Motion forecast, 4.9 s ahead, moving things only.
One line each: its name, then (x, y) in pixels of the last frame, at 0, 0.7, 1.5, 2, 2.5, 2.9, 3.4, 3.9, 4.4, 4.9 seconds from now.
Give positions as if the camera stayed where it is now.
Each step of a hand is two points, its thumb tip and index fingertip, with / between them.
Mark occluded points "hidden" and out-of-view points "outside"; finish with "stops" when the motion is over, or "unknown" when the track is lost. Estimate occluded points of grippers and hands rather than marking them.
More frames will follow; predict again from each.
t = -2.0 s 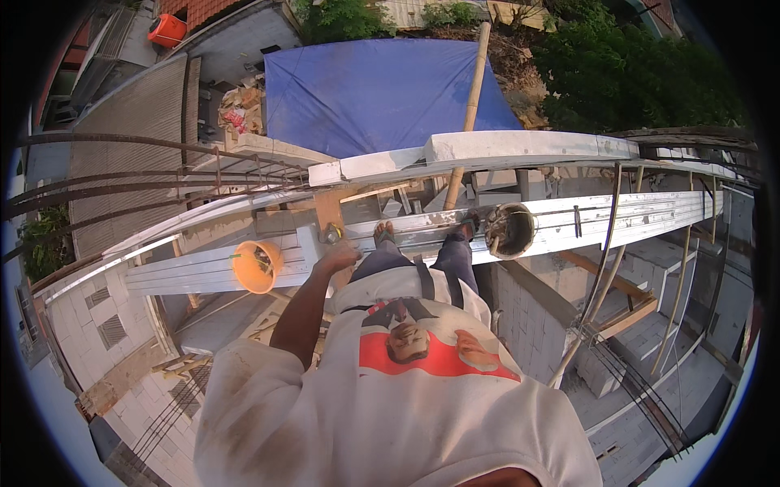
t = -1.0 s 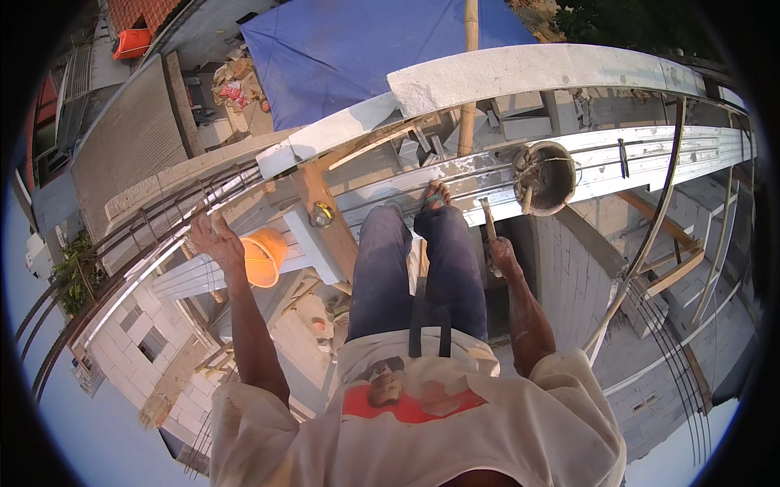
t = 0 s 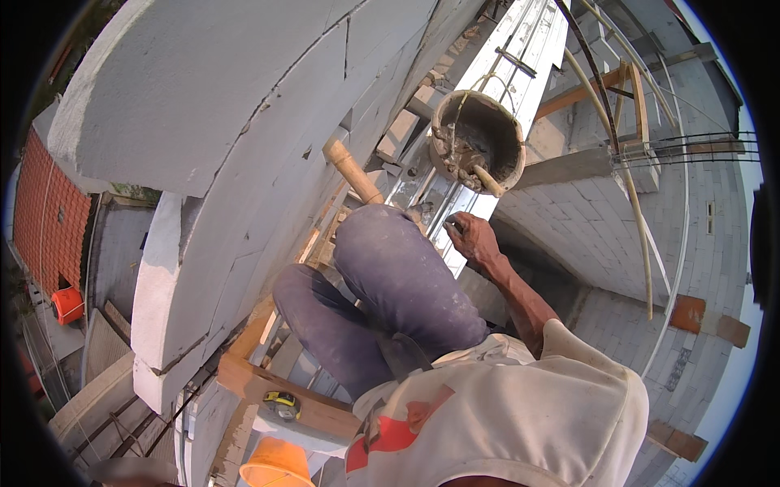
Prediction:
steel trowel with wooden handle: (479, 169) (492, 142) (503, 157) (270, 227) (150, 399) (160, 234) (491, 145) (479, 144) (501, 154) (294, 233)
hammer with wooden handle: (455, 226) (428, 257) (428, 257) (428, 257) (428, 257) (428, 257) (428, 257) (428, 257) (428, 257) hidden
left hand: (96, 452)/(104, 453) (96, 453)/(101, 451) (98, 460)/(100, 457) (98, 450)/(94, 456) (98, 442)/(89, 448) (98, 445)/(92, 454) stops
right hand: (451, 228)/(455, 225) (505, 152)/(505, 148) (511, 184)/(517, 185) (361, 256)/(358, 224) (196, 359)/(177, 350) (241, 220)/(233, 203) (514, 176)/(523, 170) (488, 150)/(492, 151) (506, 174)/(517, 186) (381, 263)/(361, 260)

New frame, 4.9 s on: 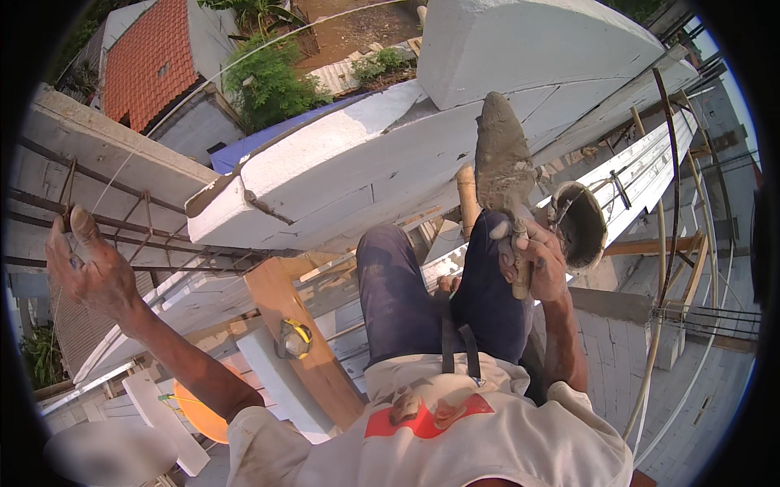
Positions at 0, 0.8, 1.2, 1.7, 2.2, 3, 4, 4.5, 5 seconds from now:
steel trowel with wooden handle: (505, 170) (329, 146) (246, 240) (491, 162) (577, 238) (590, 228) (265, 175) (606, 225) (570, 223)
left hand: (79, 213)/(62, 219) (102, 199)/(74, 198) (97, 199)/(72, 199) (83, 211)/(63, 214) (65, 219)/(60, 229) (70, 222)/(57, 226) (82, 210)/(63, 208) (77, 212)/(60, 215) (64, 224)/(58, 227)
right hand: (519, 238)/(499, 232) (355, 219)/(350, 183) (312, 281)/(285, 247) (491, 246)/(488, 237) (586, 254)/(590, 256) (588, 261)/(584, 269) (343, 221)/(336, 196) (605, 255)/(613, 253) (574, 237)/(573, 239)

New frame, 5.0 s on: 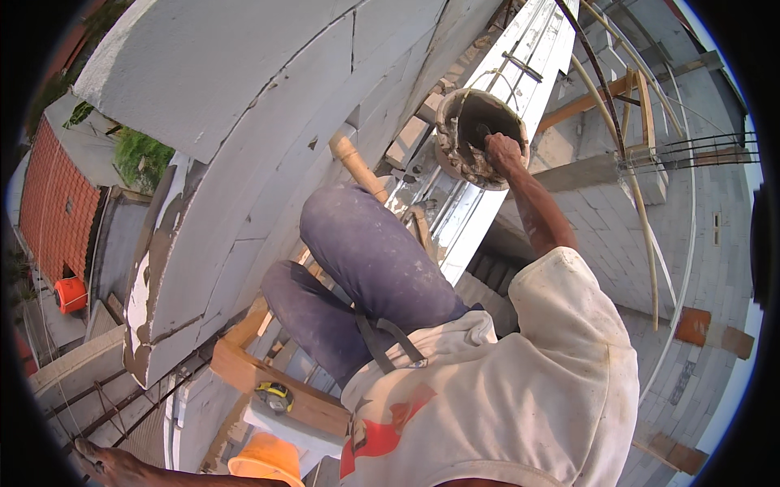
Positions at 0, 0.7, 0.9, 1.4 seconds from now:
steel trowel with wooden handle: (480, 134) (497, 141) (482, 128) (193, 215)
right hand: (491, 146)/(491, 148) (506, 166)/(511, 168) (494, 162)/(500, 163) (250, 228)/(286, 240)

